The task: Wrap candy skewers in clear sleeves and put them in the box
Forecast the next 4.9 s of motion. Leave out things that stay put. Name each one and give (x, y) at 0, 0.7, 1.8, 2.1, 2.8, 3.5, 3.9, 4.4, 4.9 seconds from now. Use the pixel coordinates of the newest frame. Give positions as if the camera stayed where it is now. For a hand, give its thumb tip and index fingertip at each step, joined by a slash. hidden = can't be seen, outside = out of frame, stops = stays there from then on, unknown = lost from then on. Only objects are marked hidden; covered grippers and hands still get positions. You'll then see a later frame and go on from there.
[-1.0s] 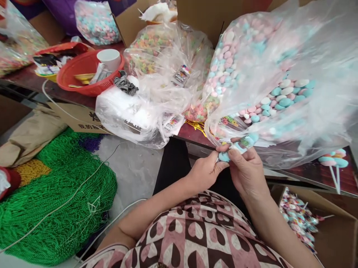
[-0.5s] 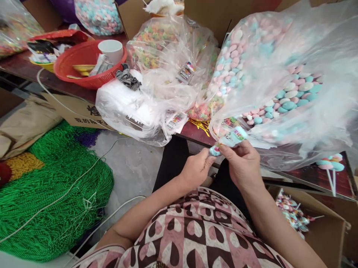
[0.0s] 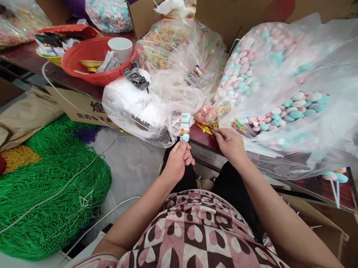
candy skewer in printed clear sleeve: (185, 127) (187, 128) (193, 123) (197, 122) (207, 119) (214, 122) (236, 138) (242, 146) (232, 140)
gold twist tie: hidden hidden (219, 127) (216, 125) (217, 134) (212, 139) (221, 156) (229, 164) (225, 159)
left hand: (188, 140)/(189, 148) (189, 139)/(190, 147) (195, 134)/(197, 141) (200, 133)/(202, 141) (214, 132)/(209, 140) (210, 132)/(214, 144) (225, 147)/(220, 165) (231, 154)/(228, 172) (225, 150)/(225, 167)
right hand: (215, 132)/(210, 130) (216, 130)/(213, 131) (226, 128)/(225, 127) (226, 126)/(228, 127) (217, 136)/(217, 136) (216, 140)/(214, 140) (225, 153)/(222, 149) (232, 162)/(231, 162) (230, 160)/(227, 161)

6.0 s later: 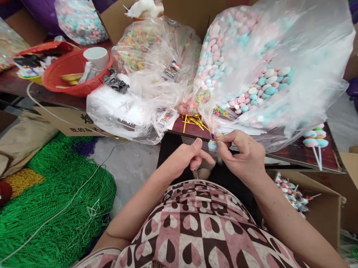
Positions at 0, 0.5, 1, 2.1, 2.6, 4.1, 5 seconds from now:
candy skewer in printed clear sleeve: (213, 142) (226, 173) (292, 195) hidden hidden hidden hidden
gold twist tie: (217, 136) (219, 151) hidden hidden hidden hidden hidden
pink and blue candy skewer: (310, 138) (310, 138) (310, 138) (310, 138) (310, 138) (310, 138) (312, 130)
clear printed sleeve: hidden hidden hidden hidden (169, 116) (238, 156) (223, 141)
left hand: (198, 134)/(208, 160) (216, 167)/(226, 172) (222, 160)/(228, 164) (169, 117)/(164, 115) (171, 118)/(171, 119) (225, 144)/(217, 157) (226, 136)/(222, 138)
right hand: (218, 143)/(215, 147) (223, 150)/(223, 153) (301, 181)/(292, 183) (216, 175)/(208, 170) (215, 166)/(209, 165) (257, 149)/(260, 167) (316, 149)/(307, 153)

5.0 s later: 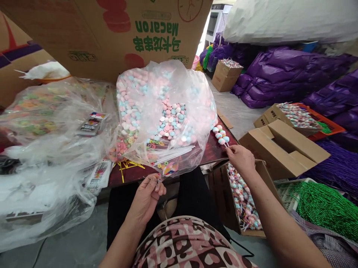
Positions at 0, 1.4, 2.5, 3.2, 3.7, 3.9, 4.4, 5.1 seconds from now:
pink and blue candy skewer: (219, 136) (192, 179) (189, 184) (169, 188) (153, 183) (151, 183) (145, 186) (144, 184)
clear printed sleeve: (158, 181) (163, 183) (169, 187) (153, 186) (143, 181) (142, 180) (134, 183) (137, 181)
left hand: (157, 176)/(158, 177) (144, 182)/(149, 182) (151, 187)/(155, 186) (138, 186)/(145, 167) (147, 180)/(156, 173) (148, 179)/(155, 174) (140, 179)/(150, 173) (139, 178)/(146, 171)
right hand: (227, 148)/(226, 151) (216, 182)/(215, 183) (211, 182)/(213, 183) (192, 190)/(193, 191) (176, 193)/(176, 194) (176, 194)/(174, 193) (170, 199)/(168, 202) (165, 199)/(165, 205)

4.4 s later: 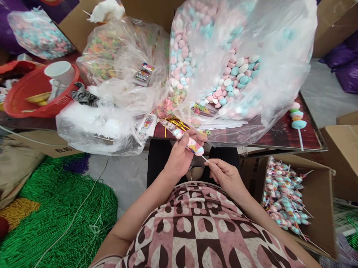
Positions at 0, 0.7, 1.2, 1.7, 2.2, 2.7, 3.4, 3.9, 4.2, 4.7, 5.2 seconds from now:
pink and blue candy skewer: (189, 142) (188, 140) (199, 127) (204, 126) (203, 129) (205, 132) (207, 134) (214, 139) (210, 138) stops
clear printed sleeve: (181, 136) (184, 135) (197, 121) (203, 120) (203, 124) (206, 128) (209, 131) (215, 138) (212, 136) stops
left hand: (189, 133)/(196, 132) (189, 132)/(192, 129) (202, 145)/(206, 143) (202, 146)/(199, 136) (207, 145)/(209, 144) (209, 147)/(204, 148) (206, 146)/(205, 152) (207, 147)/(208, 154) unknown
right hand: (209, 162)/(204, 164) (204, 161)/(200, 166) (207, 155)/(204, 161) (210, 154)/(208, 158) (207, 157)/(205, 164) (211, 146)/(207, 145) (209, 146)/(206, 147) (210, 148)/(213, 153) (210, 149)/(211, 146) (209, 150)/(208, 148) (206, 159)/(203, 161)

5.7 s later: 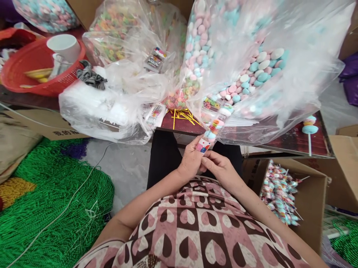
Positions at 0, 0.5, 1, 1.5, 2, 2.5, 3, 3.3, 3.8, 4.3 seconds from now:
pink and blue candy skewer: (217, 124) (211, 123) (203, 121) (200, 124) (198, 127) (199, 124) (194, 125) (215, 139) (220, 134) (164, 117)
clear printed sleeve: (215, 127) (211, 126) (203, 123) (200, 124) (197, 126) (198, 123) (193, 124) (215, 137) (221, 133) (164, 116)
left hand: (207, 143)/(212, 139) (208, 143)/(206, 150) (203, 143)/(208, 128) (215, 138)/(220, 136) (214, 146)/(211, 157) (216, 136)/(219, 133) (211, 139)/(210, 141) (226, 161)/(219, 169) (214, 148)/(213, 160) (164, 131)/(170, 140)
right hand: (202, 159)/(200, 161) (210, 152)/(209, 155) (211, 152)/(206, 152) (211, 154)/(205, 153) (217, 151)/(210, 149) (214, 154)/(208, 154) (206, 156)/(205, 166) (231, 145)/(218, 135) (216, 137)/(213, 124) (178, 127)/(175, 125)

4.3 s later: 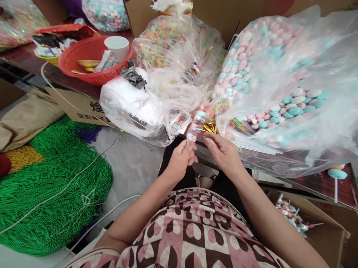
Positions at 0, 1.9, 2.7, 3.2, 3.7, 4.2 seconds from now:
pink and blue candy skewer: (196, 127) (216, 135) (245, 155) (229, 141) (232, 143) (235, 144)
clear printed sleeve: (196, 125) (217, 134) (248, 154) (230, 139) (234, 141) (237, 142)
gold twist tie: hidden (204, 147) (228, 169) (221, 155) (223, 159) (223, 159)
left hand: (194, 140)/(195, 149) (211, 144)/(212, 150) (231, 162)/(222, 178) (226, 151)/(224, 163) (223, 153)/(219, 161) (226, 159)/(222, 162)
right hand: (206, 139)/(201, 135) (216, 151)/(211, 149) (228, 166)/(220, 156) (223, 154)/(221, 158) (225, 155)/(224, 160) (229, 158)/(228, 163)

